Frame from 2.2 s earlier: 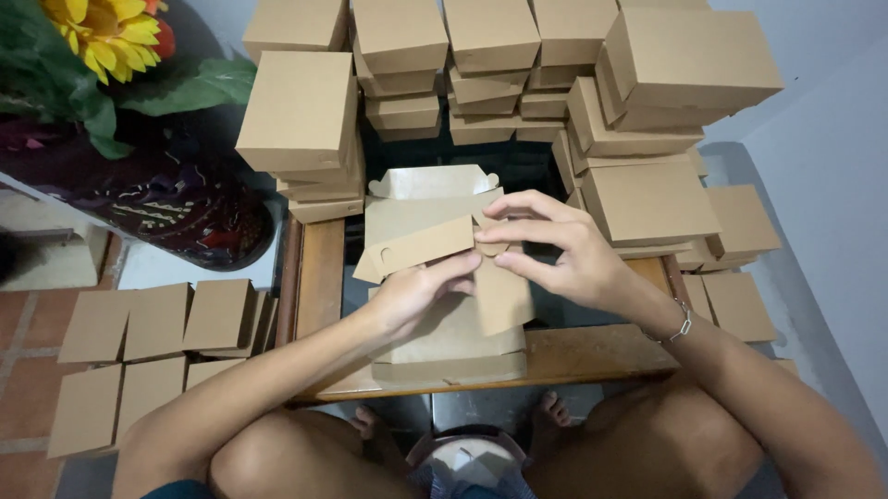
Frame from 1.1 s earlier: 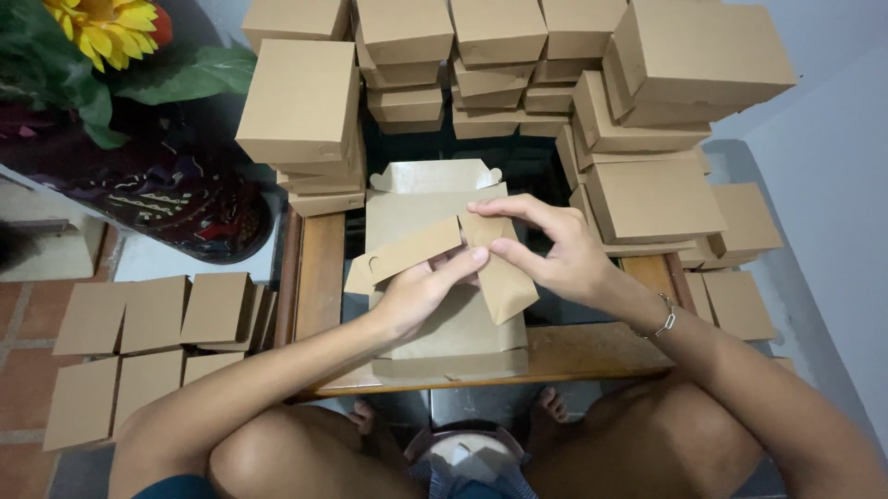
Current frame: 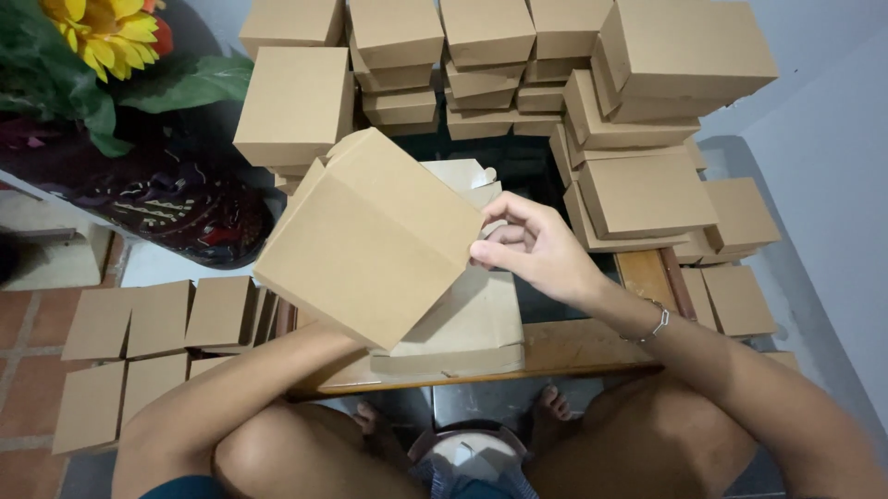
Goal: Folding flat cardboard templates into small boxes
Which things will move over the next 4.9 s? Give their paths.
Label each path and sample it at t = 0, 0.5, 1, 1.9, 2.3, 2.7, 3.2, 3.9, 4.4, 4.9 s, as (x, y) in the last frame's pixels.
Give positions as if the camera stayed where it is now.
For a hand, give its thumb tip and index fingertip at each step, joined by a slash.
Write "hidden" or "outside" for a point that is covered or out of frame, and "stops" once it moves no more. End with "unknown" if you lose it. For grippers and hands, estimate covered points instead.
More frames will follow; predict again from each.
partly folded brown cardboard box: (372, 236) (388, 233) (418, 230) (428, 226) (431, 228) (432, 229) (433, 226) (436, 240) (431, 242) (429, 241)
left hand: (446, 232)/(440, 212) (442, 249)/(440, 231) (470, 250)/(469, 232) (476, 244)/(484, 249) (472, 249)/(481, 261) (476, 250)/(481, 264) (470, 244)/(479, 255) (473, 248)/(482, 230) (460, 241)/(478, 229) (468, 235)/(477, 237)
right hand: (474, 251)/(474, 232) (470, 244)/(482, 231) (473, 234)/(487, 224) (478, 227)/(487, 222) (480, 226)/(489, 221) (480, 227)/(489, 223) (494, 206)/(504, 191) (487, 214)/(478, 207) (478, 224)/(472, 219) (475, 238)/(469, 220)

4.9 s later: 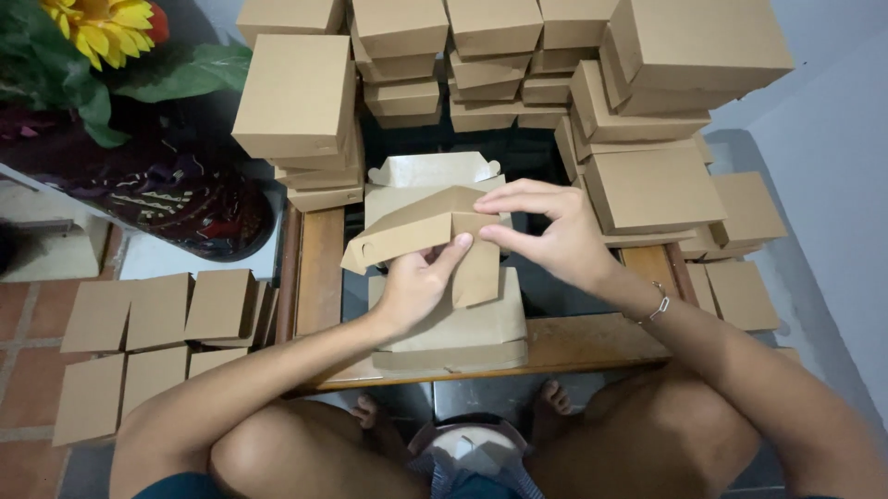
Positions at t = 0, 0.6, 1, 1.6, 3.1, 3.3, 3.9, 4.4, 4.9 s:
partly folded brown cardboard box: (433, 233) (425, 234) (425, 233) (424, 233) (431, 239) (427, 238) (418, 231) (407, 215) (415, 230)
left hand: (473, 227)/(482, 229) (473, 248)/(474, 223) (472, 249)/(478, 222) (474, 253)/(476, 229) (467, 239)/(483, 221) (465, 242)/(477, 226) (455, 248)/(466, 228) (449, 271)/(453, 248) (415, 230)/(447, 228)
right hand: (480, 230)/(475, 212) (479, 230)/(479, 222) (470, 229)/(470, 228) (477, 239)/(478, 238) (475, 231)/(473, 232) (475, 231)/(472, 228) (472, 232)/(471, 229) (482, 252)/(482, 180) (480, 256)/(475, 179)

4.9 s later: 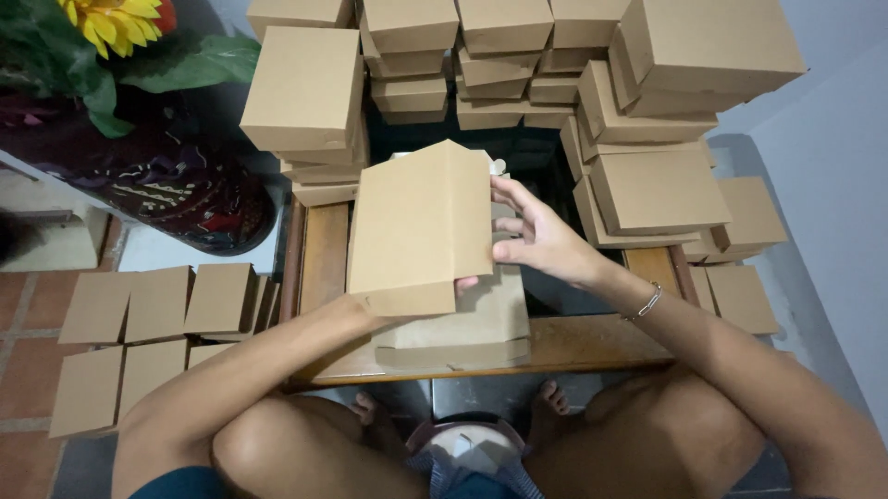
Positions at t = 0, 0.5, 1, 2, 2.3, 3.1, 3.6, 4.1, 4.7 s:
partly folded brown cardboard box: (420, 229) (432, 238) (440, 253) (464, 259) (468, 261) (464, 266) (450, 260) (446, 235) (447, 212)
left hand: (420, 228)/(451, 227) (410, 246)/(427, 234) (431, 267)/(437, 251) (483, 282)/(490, 244) (433, 181)/(494, 215) (452, 203)/(479, 247) (464, 220)/(471, 219) (476, 237)/(480, 231) (480, 246)/(485, 226)
right hand: (486, 256)/(481, 178) (503, 218)/(486, 171) (509, 213)/(489, 179) (491, 248)/(490, 208) (495, 252)/(489, 221) (497, 247)/(491, 218) (491, 259)/(486, 210) (498, 229)/(499, 205) (492, 232)/(494, 213)

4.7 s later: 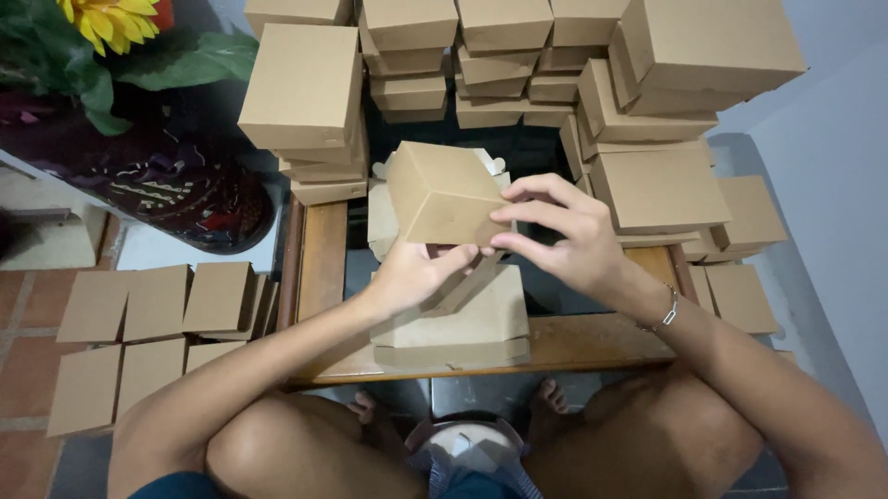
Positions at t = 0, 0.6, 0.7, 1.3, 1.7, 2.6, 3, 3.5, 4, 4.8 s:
partly folded brown cardboard box: (447, 212) (441, 198) (440, 195) (441, 192) (441, 193) (444, 201) (441, 210) (446, 213) (438, 212) (421, 195)
left hand: (481, 246)/(485, 226) (481, 240)/(475, 213) (485, 239)/(481, 212) (479, 239)/(481, 228) (483, 240)/(477, 208) (482, 232)/(477, 201) (477, 221)/(480, 191) (467, 216)/(487, 214) (477, 213)/(500, 217) (476, 244)/(482, 207)
right hand: (492, 232)/(494, 213) (487, 229)/(500, 219) (484, 229)/(499, 219) (487, 226)/(503, 220) (490, 223)/(507, 217) (497, 216)/(508, 204) (495, 219)/(502, 207) (510, 202)/(500, 182) (496, 219)/(492, 185) (504, 225)/(497, 221)

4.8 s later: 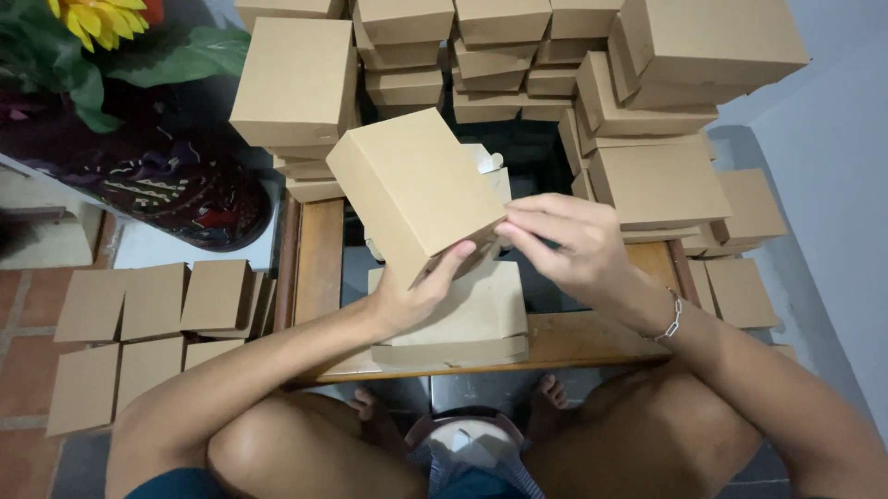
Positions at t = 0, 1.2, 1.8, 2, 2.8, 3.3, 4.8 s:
partly folded brown cardboard box: (416, 193) (436, 191) (435, 190) (438, 191) (443, 213) (445, 206) (452, 254)
left hand: (473, 242)/(478, 205) (463, 217)/(475, 206) (458, 229)/(468, 219) (458, 224)/(470, 224) (461, 218)/(484, 239) (461, 225)/(476, 241) (491, 250)/(488, 226)
right hand: (500, 222)/(493, 218) (494, 227)/(508, 238) (489, 240)/(511, 248) (487, 251)/(512, 251) (490, 245)/(518, 251) (485, 264)/(519, 252) (496, 256)/(489, 220)

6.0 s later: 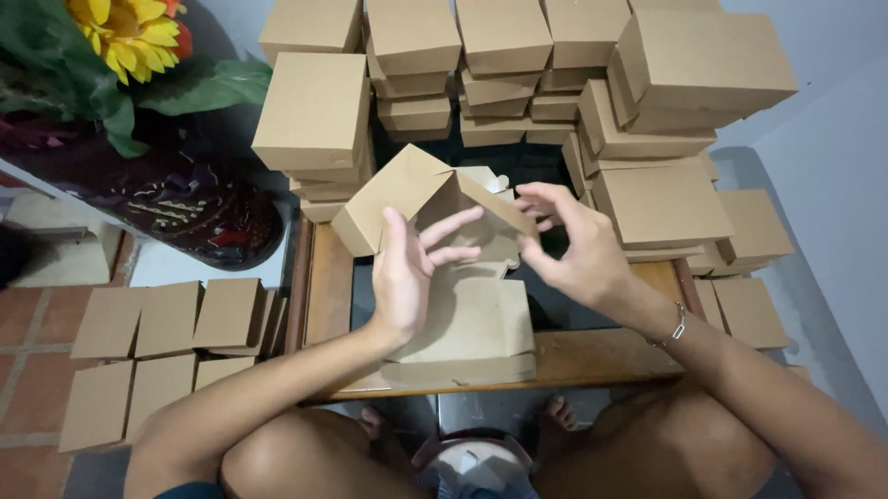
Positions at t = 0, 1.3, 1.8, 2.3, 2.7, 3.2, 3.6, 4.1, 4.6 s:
partly folded brown cardboard box: (430, 205) (426, 191) (438, 202) (425, 224) (429, 232) (428, 229) (423, 218) (418, 230) (411, 231)
left hand: (384, 214)/(432, 189) (508, 232)/(485, 203) (508, 246)/(510, 248) (505, 235)/(514, 239) (491, 238)/(504, 239) (480, 231)/(483, 224) (454, 215)/(454, 197) (496, 245)/(498, 239) (489, 234)/(501, 235)
right hand: (520, 238)/(517, 188) (494, 233)/(502, 211) (480, 223)/(486, 203) (510, 229)/(497, 218) (507, 237)/(498, 228) (525, 225)/(513, 216) (526, 219)/(518, 215) (507, 229)/(499, 223) (503, 231)/(494, 227)

